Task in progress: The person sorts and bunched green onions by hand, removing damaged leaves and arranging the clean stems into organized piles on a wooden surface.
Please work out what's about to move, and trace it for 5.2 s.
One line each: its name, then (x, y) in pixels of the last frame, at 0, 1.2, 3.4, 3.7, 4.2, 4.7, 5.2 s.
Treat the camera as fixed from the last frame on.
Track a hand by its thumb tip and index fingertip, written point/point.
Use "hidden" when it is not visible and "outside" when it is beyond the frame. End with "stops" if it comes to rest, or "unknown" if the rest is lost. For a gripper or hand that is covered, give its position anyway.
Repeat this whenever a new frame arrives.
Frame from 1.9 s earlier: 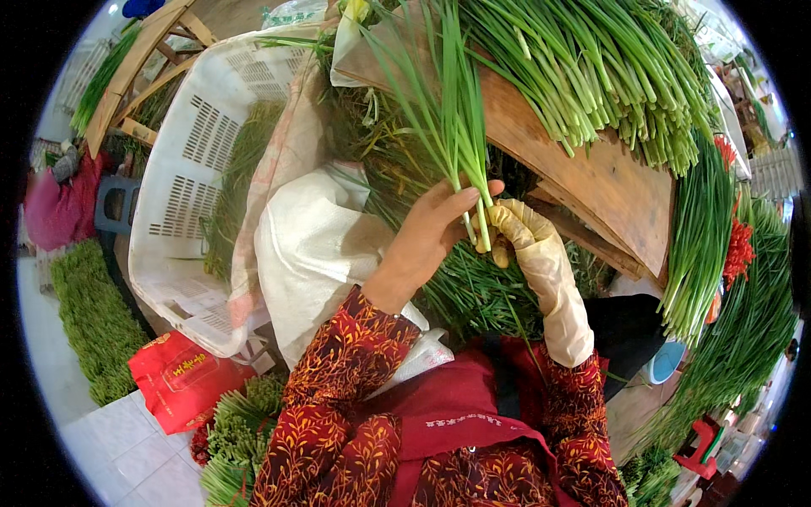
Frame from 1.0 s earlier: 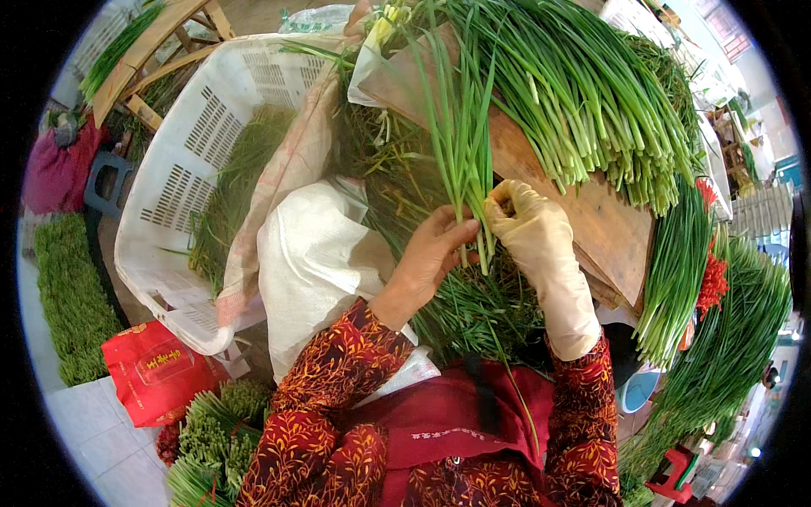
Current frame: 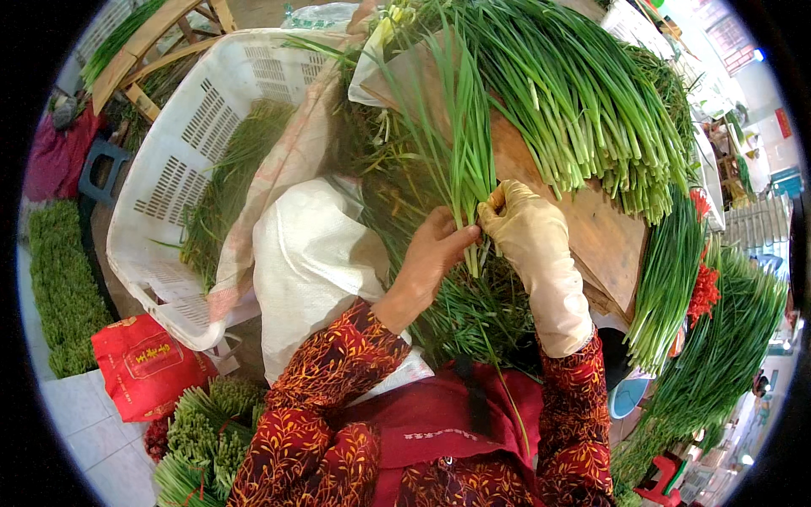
bunch of green onions: (466, 165) (455, 163) (432, 164) (387, 142) (416, 126) (424, 147) (429, 157)
left hand: (474, 225)/(469, 210) (469, 219)/(478, 223) (465, 208)/(477, 198) (429, 183)/(444, 174) (468, 156)/(481, 157) (474, 180)/(482, 181) (480, 203)/(474, 204)
right hand: (484, 206)/(501, 205) (488, 205)/(495, 209) (468, 247)/(474, 244) (534, 184)/(533, 179) (534, 113)/(547, 118) (510, 223)/(494, 237) (492, 194)/(498, 174)

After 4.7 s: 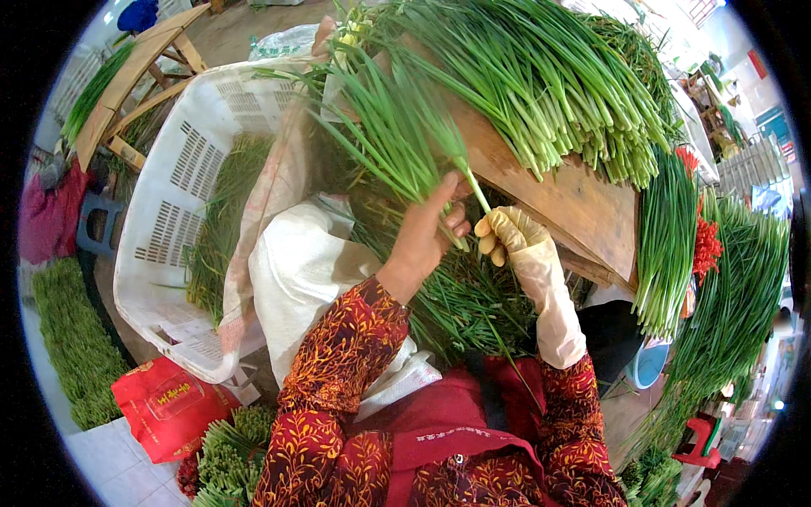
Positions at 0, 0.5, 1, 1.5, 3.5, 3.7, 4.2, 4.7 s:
bunch of green onions: (399, 155) (407, 164) (409, 163) (404, 158) (383, 162) (389, 163) (396, 168) (388, 157)
left hand: (452, 178)/(462, 178) (463, 200)/(458, 201) (456, 200)/(456, 204) (454, 201)/(451, 200) (443, 196)/(452, 193) (450, 198)/(455, 198) (453, 204)/(453, 205) (442, 189)/(448, 188)
right hand: (495, 214)/(482, 230) (472, 189)/(475, 168) (485, 129)/(481, 131) (492, 204)/(491, 190) (488, 229)/(471, 243) (483, 241)/(467, 253) (469, 187)/(470, 182) (525, 261)/(520, 254)

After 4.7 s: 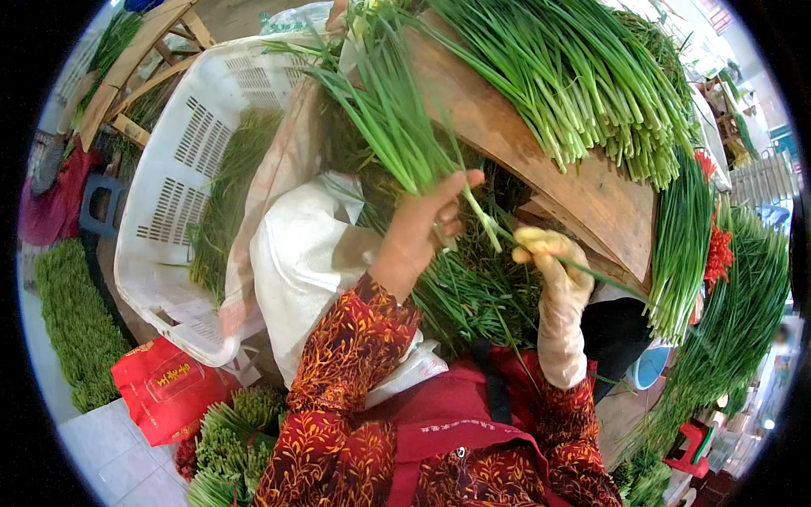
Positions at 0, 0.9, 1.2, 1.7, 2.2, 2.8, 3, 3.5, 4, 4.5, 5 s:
bunch of green onions: (399, 137) (413, 123) (421, 126) (426, 130) (325, 101) (407, 128) (410, 135) (392, 122) (387, 117) (409, 135) (310, 143)
left hand: (456, 173)/(462, 172) (476, 157)/(483, 157) (486, 156)/(493, 155) (483, 174)/(483, 181) (417, 125)/(422, 118) (478, 164)/(484, 161) (478, 176)/(480, 176) (452, 157)/(464, 156) (458, 155)/(465, 150) (476, 173)/(479, 169) (390, 135)/(404, 112)
right hand: (541, 254)/(535, 246) (537, 155)/(555, 133) (520, 180)/(532, 177) (484, 197)/(492, 190) (505, 259)/(505, 234) (502, 211)/(504, 205) (495, 198)/(502, 181) (527, 237)/(510, 226) (549, 130)/(561, 112) (495, 236)/(504, 220) (544, 128)/(549, 115)

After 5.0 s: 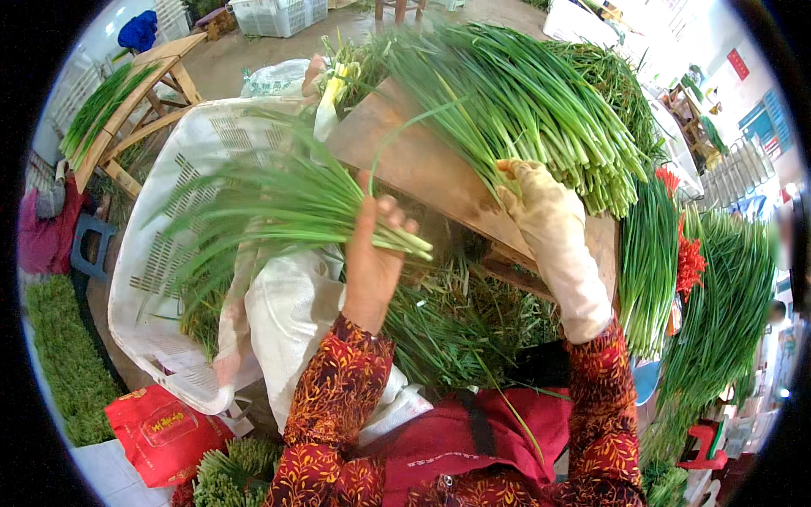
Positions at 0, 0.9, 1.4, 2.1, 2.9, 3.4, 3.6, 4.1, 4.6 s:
bunch of green onions: (298, 209) (388, 206) (377, 207) (361, 202) (382, 209) (320, 193) (353, 191) (354, 196) (366, 200)
left hand: (367, 202)/(379, 178) (450, 233)/(453, 234) (432, 229)/(448, 229) (447, 231)/(452, 219) (450, 243)/(457, 238) (396, 207)/(399, 196) (426, 223)/(431, 216) (424, 224)/(424, 216) (440, 226)/(445, 225)
right hand: (505, 182)/(510, 169) (463, 226)/(470, 221) (509, 265)/(502, 265) (513, 201)/(525, 192) (455, 231)/(464, 219) (483, 337)/(486, 323) (479, 217)/(490, 204) (486, 207)/(500, 192) (476, 257)/(481, 240)

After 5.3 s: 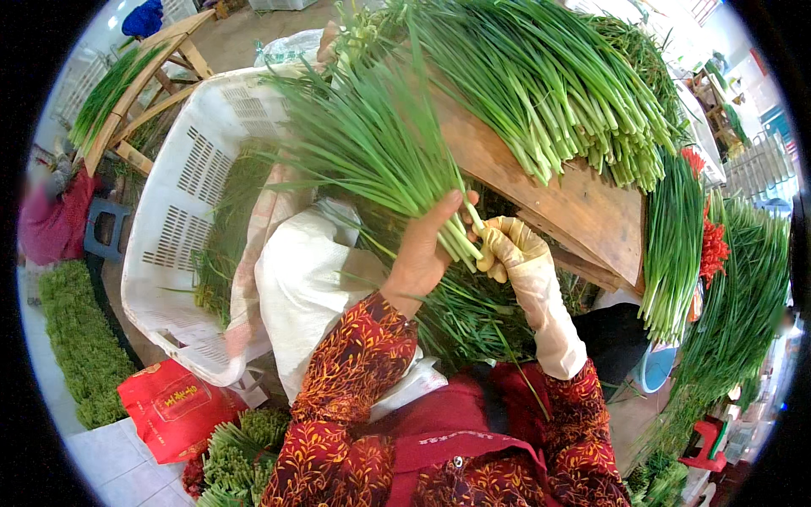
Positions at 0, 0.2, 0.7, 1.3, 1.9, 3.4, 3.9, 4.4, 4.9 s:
bunch of green onions: (390, 162) (401, 172) (366, 172) (463, 192) (445, 227) (671, 236) (617, 215) (645, 239) (651, 233)
left hand: (456, 193)/(465, 190) (464, 214)/(470, 208) (423, 198)/(430, 186) (548, 232)/(549, 207) (545, 283)/(544, 243) (706, 161)/(701, 160) (675, 151)/(675, 158) (695, 183)/(694, 189) (673, 164)/(668, 169)
right hand: (489, 227)/(478, 235) (500, 216)/(492, 216) (524, 286)/(512, 281) (589, 231)/(569, 200) (564, 298)/(570, 259) (650, 306)/(626, 317) (658, 352)/(642, 360) (703, 310)/(706, 302) (634, 285)/(637, 276)

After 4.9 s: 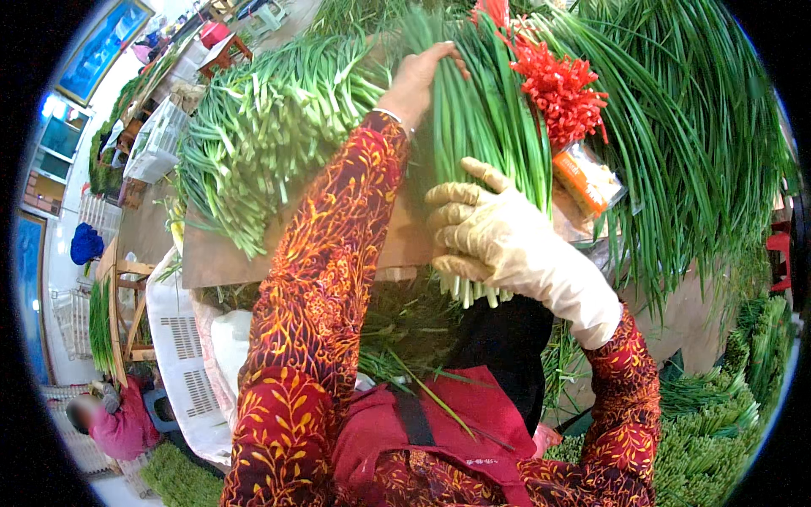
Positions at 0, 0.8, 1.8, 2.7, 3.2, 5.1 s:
bunch of green onions: (466, 158) (453, 139) (474, 167) stops
left hand: (455, 44)/(457, 54) (481, 156)/(510, 150) (467, 167)/(437, 136) (412, 171)/(390, 143) (447, 164)/(413, 137) (250, 311)/(253, 287)
right hand: (443, 262)/(447, 246) (438, 272)/(434, 249) (529, 229)/(543, 191) (615, 286)/(605, 255) (602, 365)/(574, 329) (278, 251)/(294, 219)

